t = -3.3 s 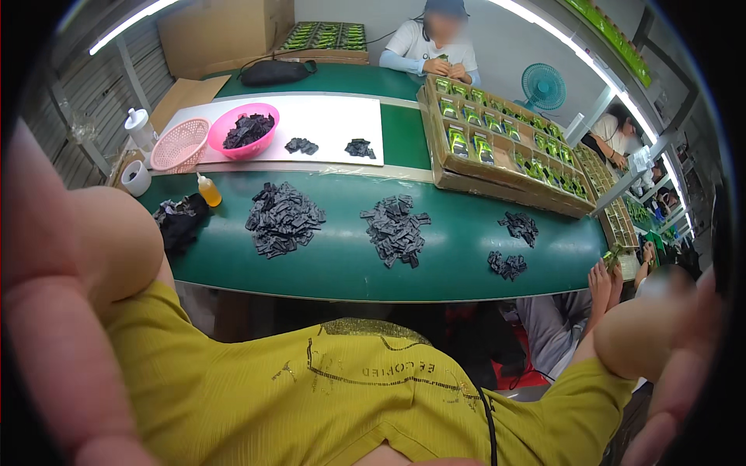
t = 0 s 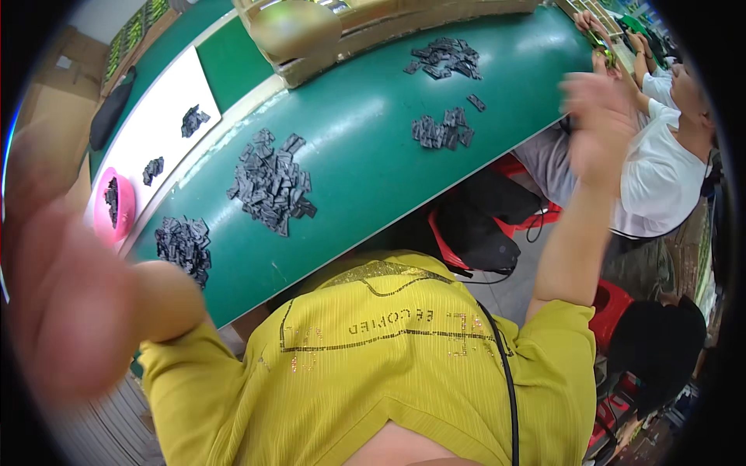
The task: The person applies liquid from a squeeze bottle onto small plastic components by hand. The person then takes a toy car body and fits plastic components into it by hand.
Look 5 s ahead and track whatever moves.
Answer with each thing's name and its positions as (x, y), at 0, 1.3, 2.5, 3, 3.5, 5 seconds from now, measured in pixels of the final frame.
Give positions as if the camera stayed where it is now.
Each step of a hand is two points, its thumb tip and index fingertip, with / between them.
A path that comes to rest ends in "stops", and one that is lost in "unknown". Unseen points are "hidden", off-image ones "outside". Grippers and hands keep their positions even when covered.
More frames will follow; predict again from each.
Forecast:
green toy car body: hidden (348, 78) (374, 141) (375, 139) (371, 138) (388, 155)
small black plastic part: (476, 103) (522, 106) hidden hidden hidden hidden
left hand: (119, 196)/(98, 116) (330, 65)/(363, 64) (359, 132)/(362, 124) (360, 132)/(363, 122) (359, 128)/(363, 120) (366, 146)/(368, 145)
right hand: (591, 114)/(586, 105) (499, 117)/(495, 104) (389, 128)/(386, 123) (385, 126)/(385, 123) (382, 127)/(389, 125) (391, 141)/(400, 137)

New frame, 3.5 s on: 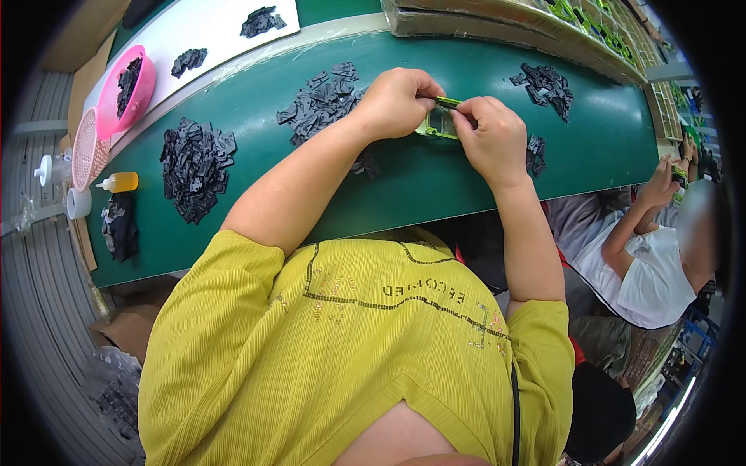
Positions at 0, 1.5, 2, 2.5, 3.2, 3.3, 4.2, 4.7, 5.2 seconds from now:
green toy car body: (439, 119) (449, 142) (445, 142) (449, 143) (444, 144) (444, 145) (440, 150) (442, 154) (438, 146)
left hand: (431, 104)/(435, 97) (430, 124)/(432, 124) (431, 128)/(425, 126) (436, 140)/(430, 116) (418, 159)/(437, 119) (418, 159)/(437, 120) (422, 158)/(446, 125) (425, 159)/(450, 126) (423, 151)/(450, 116)
right hand: (458, 114)/(465, 115) (458, 130)/(468, 130) (459, 137)/(460, 131) (531, 143)/(532, 141) (538, 137)/(545, 141) (535, 137)/(542, 142) (453, 160)/(449, 156) (455, 163)/(446, 158) (455, 162)/(452, 154)

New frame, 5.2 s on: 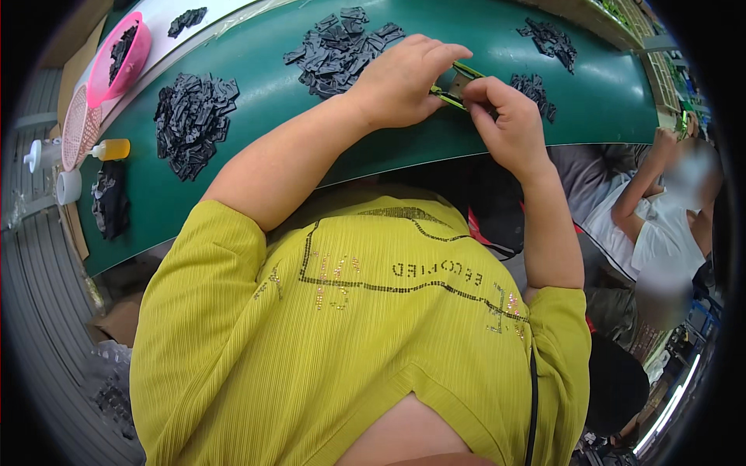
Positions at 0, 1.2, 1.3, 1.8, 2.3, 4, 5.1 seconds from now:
left hand: (438, 94)/(466, 56) (435, 96)/(440, 72) (436, 97)/(442, 72) (428, 97)/(436, 71) (430, 95)/(439, 69) (439, 95)/(449, 70) (436, 99)/(445, 85)
right hand: (473, 103)/(471, 94) (551, 93)/(559, 94) (563, 99)/(568, 97) (570, 68)/(574, 67) (567, 80)/(570, 79) (471, 90)/(465, 83) (469, 96)/(462, 87)

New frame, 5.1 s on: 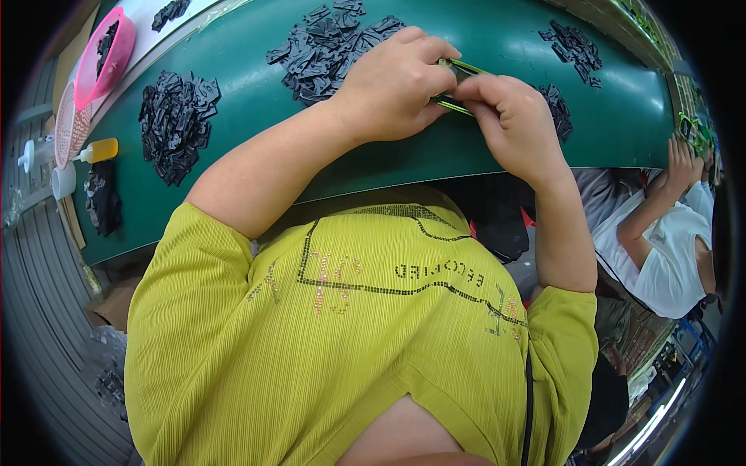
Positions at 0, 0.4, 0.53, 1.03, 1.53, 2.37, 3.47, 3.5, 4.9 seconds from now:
green toy car body: (457, 86) (461, 79) (462, 92) (469, 91) (477, 81) (483, 147) (481, 154) (479, 151) (479, 48)
left hand: (438, 102)/(449, 87) (442, 98)/(450, 90) (444, 104)/(452, 97) (445, 107)/(451, 100) (466, 95)/(470, 72) (472, 84)/(490, 82) (483, 79)/(490, 81) (479, 85)/(486, 86) outside
right hand: (475, 103)/(468, 92) (469, 105)/(468, 81) (472, 113)/(470, 82) (472, 114)/(467, 82) (493, 99)/(492, 57) (509, 106)/(506, 93) (499, 101)/(500, 98) (494, 108)/(495, 103) (474, 112)/(469, 91)

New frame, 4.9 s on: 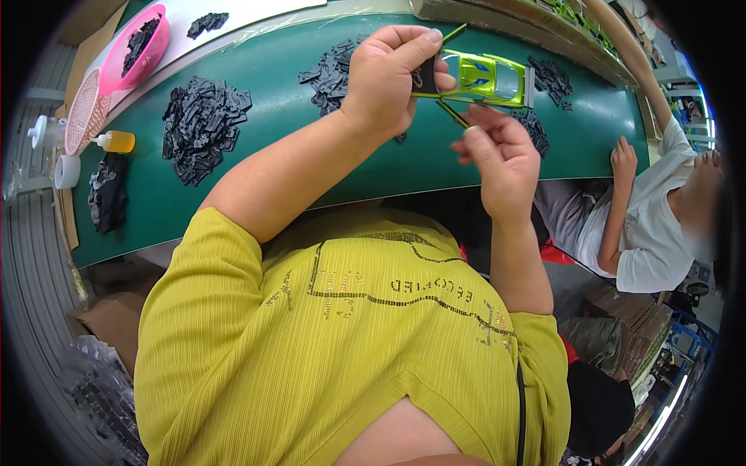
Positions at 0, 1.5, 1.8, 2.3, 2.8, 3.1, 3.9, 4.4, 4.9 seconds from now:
green toy car body: (476, 78) (478, 96) (474, 96) (491, 101) (495, 120) (488, 108) (472, 95) (483, 89) (470, 98)
left hand: (432, 36)/(436, 39) (441, 55)/(439, 56) (441, 57)/(437, 59) (444, 45)/(448, 48) (458, 67)/(458, 66) (447, 60)/(447, 63) (441, 57)/(437, 59) (449, 55)/(448, 52) (446, 111)/(397, 110)
right hand: (472, 129)/(467, 113) (456, 131)/(464, 127) (454, 130)/(461, 124) (482, 139)/(470, 131) (467, 129)/(456, 150) (464, 127)/(461, 154) (450, 128)/(459, 121) (473, 128)/(456, 133) (453, 121)/(448, 134)

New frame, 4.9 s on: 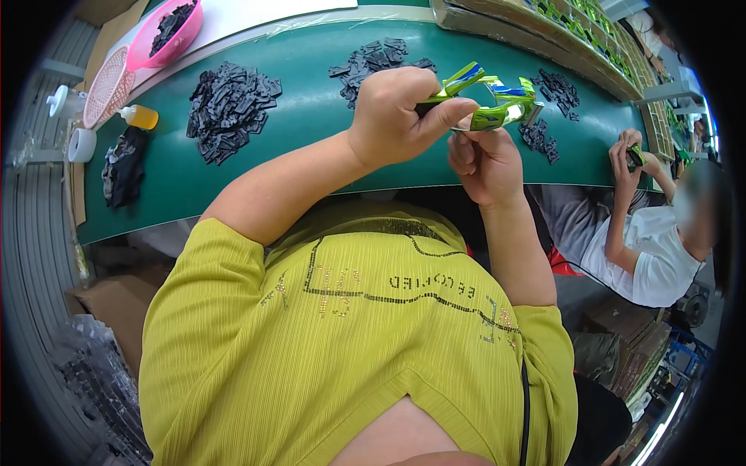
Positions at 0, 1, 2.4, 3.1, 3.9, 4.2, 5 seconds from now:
green toy car body: (487, 100) (452, 74) (482, 74) hidden hidden hidden hidden
left hand: (466, 109)/(422, 106) (422, 39)/(413, 73) (464, 37)/(447, 61) (457, 63)/(450, 47) (461, 69)/(459, 54) unknown
right hand: (470, 121)/(466, 133) (447, 119)/(458, 110) (515, 78)/(510, 63) outside outside outside outside

